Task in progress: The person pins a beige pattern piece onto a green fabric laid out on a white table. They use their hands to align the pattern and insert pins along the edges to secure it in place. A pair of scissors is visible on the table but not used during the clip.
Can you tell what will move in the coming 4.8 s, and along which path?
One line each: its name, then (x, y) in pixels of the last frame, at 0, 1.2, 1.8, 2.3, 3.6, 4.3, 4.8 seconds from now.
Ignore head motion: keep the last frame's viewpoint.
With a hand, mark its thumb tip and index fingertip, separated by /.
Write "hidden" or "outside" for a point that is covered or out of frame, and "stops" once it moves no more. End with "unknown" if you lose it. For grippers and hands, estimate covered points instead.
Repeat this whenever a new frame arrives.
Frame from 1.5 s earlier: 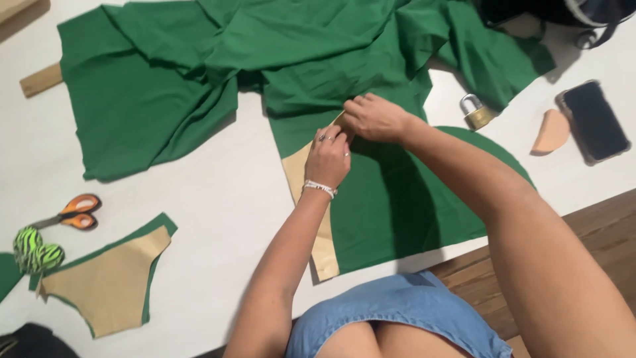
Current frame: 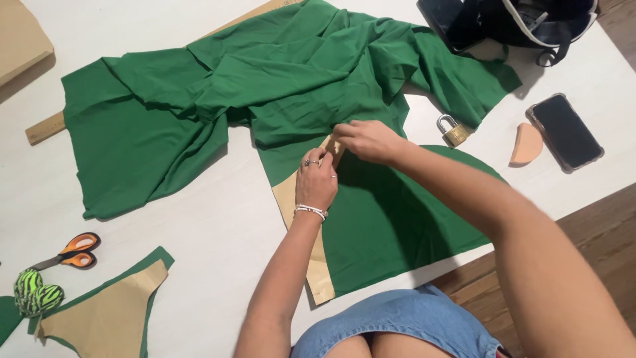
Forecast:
beige paper half-pattern piece: (288, 199) (289, 206) (289, 206) (289, 206) (302, 191) (290, 208) (290, 204)
left hand: (330, 167)/(331, 153) (259, 232)/(268, 217) (32, 318)/(18, 305) (32, 288)/(29, 291) (307, 224)/(307, 205) (305, 264)/(308, 231) (308, 266)/(310, 227)
right hand: (349, 144)/(345, 144) (388, 224)/(379, 223) (267, 263)/(262, 265) (274, 289)/(267, 288) (326, 282)/(322, 282) (329, 302)/(324, 306) (327, 302)/(323, 307)

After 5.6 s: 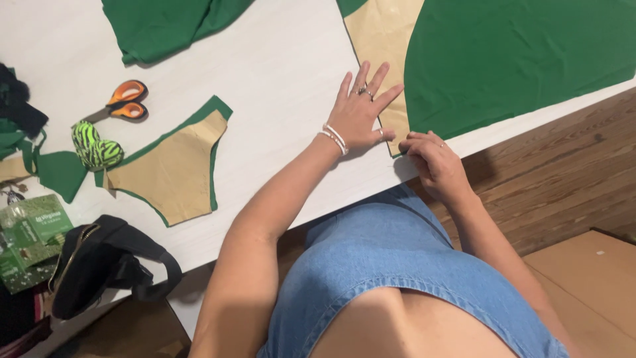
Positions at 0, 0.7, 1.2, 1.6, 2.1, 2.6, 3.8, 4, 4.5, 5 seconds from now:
beige paper half-pattern piece: (382, 42) (382, 38) (380, 39) (379, 39) (381, 39) (381, 39) (386, 37) (387, 34) (383, 28) (383, 29)
large green fabric: (477, 50) (477, 50) (477, 50) (477, 50) (477, 50) (477, 50) (474, 55) (476, 52) (465, 63) (465, 63)
sewing pin: hidden (403, 144) (395, 139) (398, 136) (397, 135) (399, 136) (403, 132) (405, 130) hidden hidden
left hand: (394, 134)/(402, 85) (397, 140)/(399, 90) (397, 142)/(398, 88) (398, 142)/(399, 87) (400, 141)/(400, 85) (399, 139)/(401, 85) (403, 122)/(395, 124) (403, 121)/(393, 125) (375, 86)/(385, 77) (369, 93)/(376, 91)
right hand: (416, 153)/(408, 151) (406, 141)/(409, 140) (403, 138)/(406, 141) (404, 138)/(408, 142) (403, 136)/(409, 144) (398, 140)/(408, 142) (408, 134)/(414, 134) (408, 135)/(415, 137) (420, 153)/(427, 155) (415, 157)/(416, 155)

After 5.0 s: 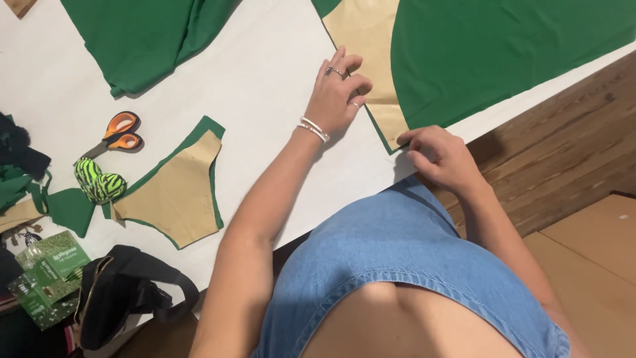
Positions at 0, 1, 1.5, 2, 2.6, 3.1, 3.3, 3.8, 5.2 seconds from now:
large green fabric: (462, 42) (462, 42) (462, 42) (462, 42) (462, 42) (462, 42) (462, 42) (462, 42) (447, 52)
sewing pin: hidden (392, 174) (400, 170) (393, 144) (396, 141) hidden hidden hidden (391, 135)
left hand: (360, 96)/(366, 93) (386, 129)/(385, 116) (390, 141)/(385, 117) (396, 148)/(390, 125) (390, 139)/(388, 130) (392, 142)/(393, 127) (395, 143)/(394, 127) (396, 145)/(392, 128) (390, 146)/(389, 126)
right hand: (414, 156)/(415, 154) (406, 173)/(405, 175) (416, 166)/(416, 166) (401, 144)/(407, 145) (403, 145)/(409, 148) (417, 145)/(420, 151) (418, 148)/(420, 154) (401, 143)/(406, 147) (398, 141)/(407, 143)

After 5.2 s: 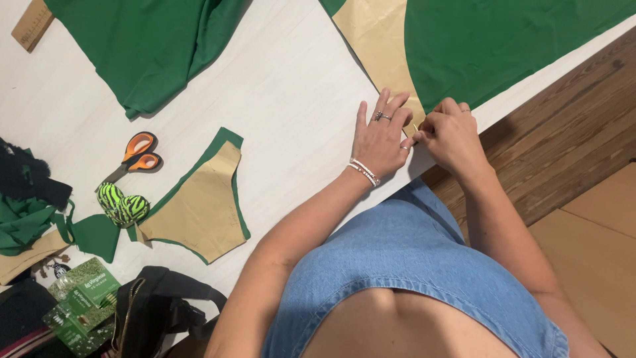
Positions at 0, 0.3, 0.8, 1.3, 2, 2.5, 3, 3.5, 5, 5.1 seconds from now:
large green fabric: (467, 40) (467, 40) (472, 35) (470, 33) (473, 28) (479, 25) (488, 15) (486, 15) outside outside
sewing pin: (415, 129) hidden hidden hidden (423, 118) (423, 118) (423, 118) hidden hidden hidden
left hand: (412, 141)/(408, 120) (410, 141)/(406, 118) (409, 142)/(404, 113) (407, 131)/(401, 114) (394, 125)/(402, 108) (402, 120)/(410, 108) (397, 125)/(412, 102) (415, 90)/(410, 87) (416, 81)/(414, 74) (415, 82)/(413, 77)
right hand: (418, 135)/(428, 136) (414, 132)/(427, 135) (413, 132)/(425, 134) (411, 122)/(423, 128) (467, 123)/(471, 115) (442, 119)/(432, 126) (427, 111)/(433, 124) (445, 106)/(440, 75) (424, 74)/(423, 68) (422, 72)/(422, 67)

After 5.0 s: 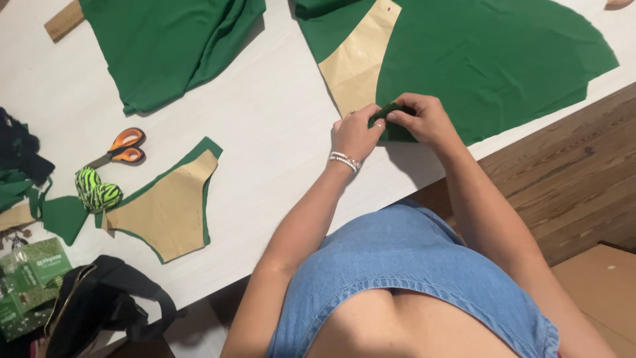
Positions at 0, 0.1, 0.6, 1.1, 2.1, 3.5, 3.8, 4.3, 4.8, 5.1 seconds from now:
right hand: (390, 117)/(390, 112) (389, 115)/(390, 111) (387, 116)/(391, 107) (396, 114)/(398, 107) (391, 119)/(389, 112) (387, 113)/(389, 107) (391, 104)/(394, 103) (397, 101)/(397, 104) stops

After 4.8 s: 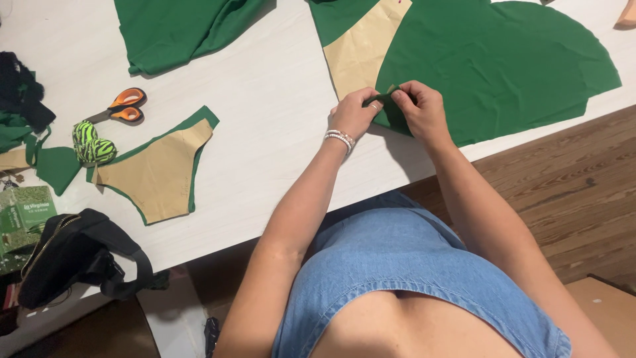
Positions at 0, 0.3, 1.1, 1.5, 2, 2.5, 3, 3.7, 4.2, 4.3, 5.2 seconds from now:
beige paper half-pattern piece: (360, 53) (359, 54) (359, 54) (359, 55) (354, 62) (352, 65) (354, 77) stops
large green fabric: (447, 45) (449, 46) (445, 45) (447, 42) (445, 58) (434, 85) stops
sewing pin: hidden hidden hidden (413, 77) (403, 113) (393, 152) (376, 161) (376, 157) (376, 154) stops
left hand: (380, 103)/(383, 100) (382, 103)/(382, 102) (381, 106)/(383, 104) (382, 101)/(378, 110) (341, 133)/(345, 116) (343, 136)/(346, 127) (341, 134)/(355, 135) (359, 150)/(356, 134) (363, 152)/(360, 151) (363, 152)/(361, 151) (368, 162)/(360, 154)
right hand: (396, 92)/(395, 96) (399, 89)/(397, 94) (395, 98)/(388, 96) (419, 75)/(420, 80) (390, 159)/(390, 157) (400, 146)/(401, 153) (384, 157)/(384, 163) (379, 159)/(378, 162) (381, 159)/(378, 157) (384, 155)/(379, 152) (382, 152)/(379, 149)

